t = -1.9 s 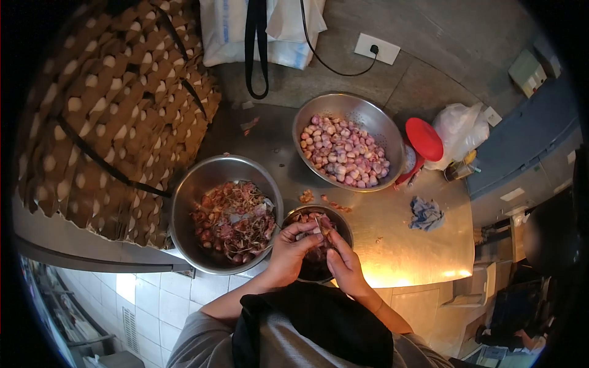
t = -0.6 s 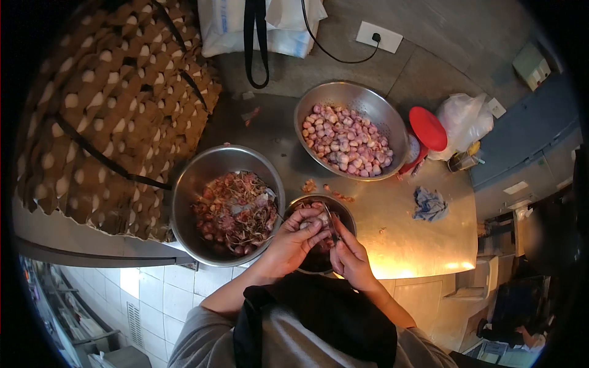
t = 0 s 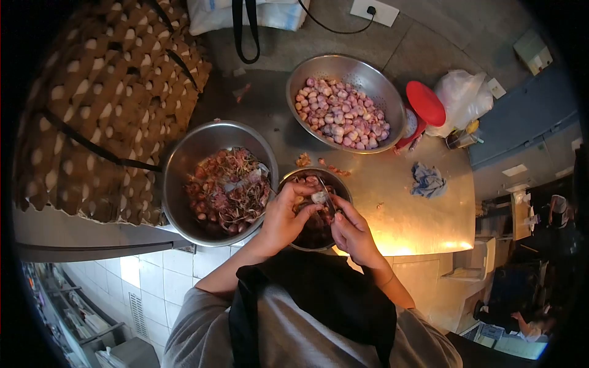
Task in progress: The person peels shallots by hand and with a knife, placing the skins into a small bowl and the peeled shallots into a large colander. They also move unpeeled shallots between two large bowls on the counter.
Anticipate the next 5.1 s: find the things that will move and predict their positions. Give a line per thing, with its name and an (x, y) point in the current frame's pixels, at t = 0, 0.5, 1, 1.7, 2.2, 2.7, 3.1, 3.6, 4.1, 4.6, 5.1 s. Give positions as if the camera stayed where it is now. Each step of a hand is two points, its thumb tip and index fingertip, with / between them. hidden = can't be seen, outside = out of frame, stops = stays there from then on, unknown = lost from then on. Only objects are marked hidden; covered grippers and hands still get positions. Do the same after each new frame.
small paring knife: (329, 198) (327, 195) (332, 192) (335, 191) (333, 191) (338, 192) (328, 190) (330, 189) (343, 188) (341, 188) (326, 197)
left hand: (317, 206)/(309, 191) (321, 205)/(307, 189) (316, 198)/(307, 186) (316, 195)/(319, 181) (315, 193)/(319, 183) (313, 190)/(318, 179) (317, 197)/(316, 185) (319, 196)/(319, 185) (317, 192)/(322, 185) (314, 191)/(323, 184) (320, 196)/(324, 187)
right hand: (338, 215)/(329, 197) (335, 214)/(334, 193) (340, 212)/(335, 189) (346, 205)/(331, 191) (343, 206)/(335, 190) (342, 209)/(339, 187) (334, 209)/(330, 189) (335, 206)/(333, 190) (345, 203)/(343, 186) (344, 204)/(340, 187) (334, 215)/(334, 193)

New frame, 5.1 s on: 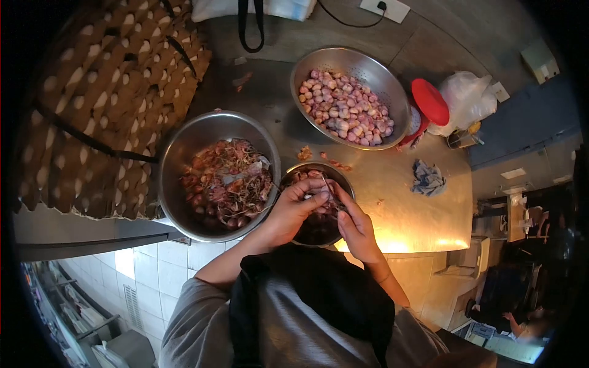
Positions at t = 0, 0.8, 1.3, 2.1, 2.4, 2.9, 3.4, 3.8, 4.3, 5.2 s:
small paring knife: (331, 194) (328, 191) (336, 184) (347, 196) (361, 213) (377, 209) (358, 207) (376, 213) (349, 213) (346, 202)
small purple shallot: hidden hidden hidden hidden hidden hidden (330, 196) (346, 198) (335, 198) (330, 202)
left hand: (326, 193)/(330, 184) (317, 184)/(321, 178) (321, 189)/(327, 185) (318, 183)/(325, 179) (352, 116)/(354, 115) (339, 126)/(342, 111) (334, 202)/(330, 191) (350, 203)/(343, 192) (338, 207)/(332, 199) (328, 208)/(332, 192)
right hand: (339, 213)/(339, 190) (336, 209)/(334, 188) (343, 202)/(338, 186) (353, 215)/(346, 197) (363, 228)/(356, 209) (383, 229)/(375, 212) (371, 225)/(360, 212) (384, 228)/(375, 207) (354, 228)/(346, 208) (352, 219)/(346, 194)

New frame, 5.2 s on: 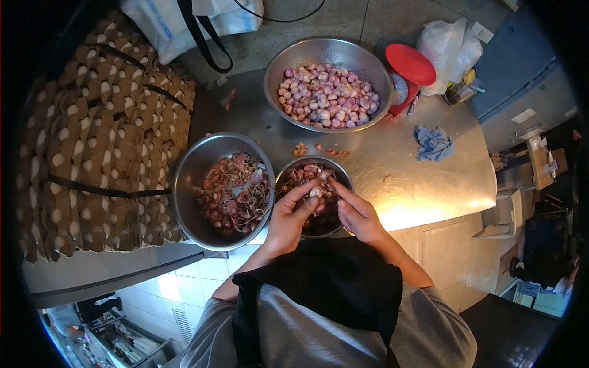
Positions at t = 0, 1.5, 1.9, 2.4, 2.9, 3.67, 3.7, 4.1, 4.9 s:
small paring knife: (331, 189) (326, 193) (316, 192) (318, 192) (322, 193) (315, 196) (314, 197) (314, 199) (324, 192)
small purple shallot: (316, 192) (315, 191) (312, 197) (315, 196) (315, 194) (306, 199) (306, 199) (306, 201) (314, 192)
left hand: (314, 199)/(316, 183) (311, 196)/(313, 183) (316, 202)/(311, 189) (316, 204)/(311, 190) (314, 199)/(313, 187) (311, 200)/(306, 188) (310, 200)/(306, 188) (311, 205)/(301, 193) (308, 199)/(308, 189)
right hand: (339, 205)/(330, 181) (334, 211)/(328, 191) (329, 210)/(327, 187) (330, 209)/(326, 189) (333, 206)/(325, 186) (329, 214)/(325, 189) (328, 215)/(324, 188) (330, 217)/(326, 190) (335, 211)/(325, 190)

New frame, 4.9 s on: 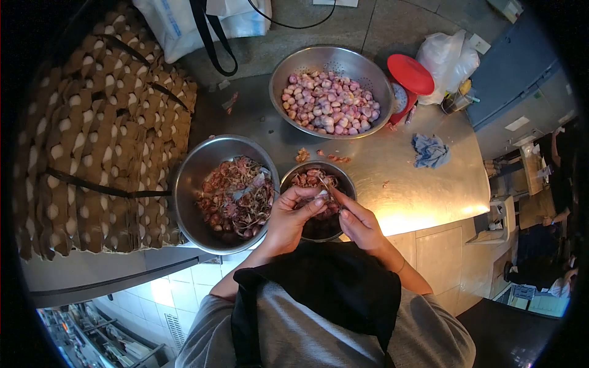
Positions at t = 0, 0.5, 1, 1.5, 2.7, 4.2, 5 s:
left hand: (317, 202)/(316, 192) (315, 199)/(314, 194) (319, 200)/(316, 188) (306, 193)/(311, 190) (315, 197)/(324, 189) (323, 203)/(309, 184) (321, 204)/(299, 185)

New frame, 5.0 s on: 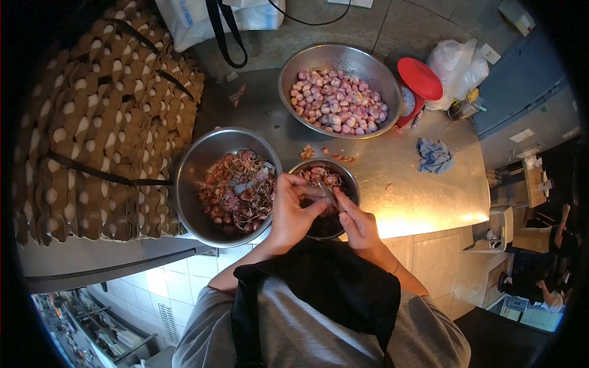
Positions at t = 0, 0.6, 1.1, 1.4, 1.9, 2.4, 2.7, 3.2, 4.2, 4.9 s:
small paring knife: (329, 196) (338, 194) (338, 188) (337, 192) (344, 184) (329, 193) (332, 193) (343, 187) (354, 181) (330, 188)
left hand: (325, 203)/(305, 182) (324, 196)/(309, 185) (324, 195)/(310, 188) (325, 196)/(311, 189) (327, 197)/(320, 183) (326, 200)/(323, 188) (326, 199)/(323, 187) (323, 195)/(328, 184) (324, 195)/(328, 180) (327, 199)/(324, 184)
right hand: (343, 214)/(339, 191) (345, 210)/(338, 189) (346, 211)/(336, 194) (344, 210)/(339, 190) (351, 199)/(346, 178) (342, 212)/(338, 188) (343, 211)/(336, 192) (352, 206)/(344, 185) (365, 196)/(351, 179) (342, 207)/(342, 183)

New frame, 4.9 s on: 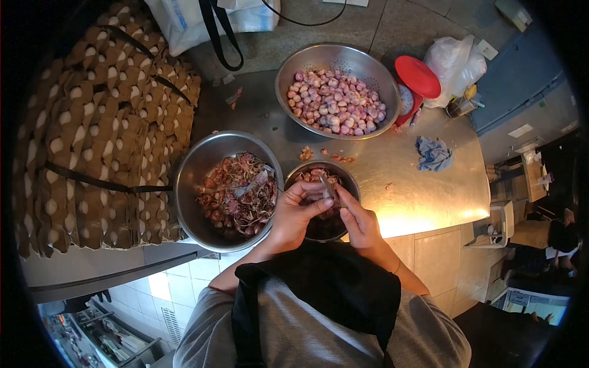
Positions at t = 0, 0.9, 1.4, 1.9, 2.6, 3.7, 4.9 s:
left hand: (328, 202)/(324, 187) (328, 201)/(323, 189) (327, 201)/(321, 188) (332, 207)/(330, 194) (332, 202)/(312, 166) (329, 199)/(317, 178) (231, 156)/(230, 147)

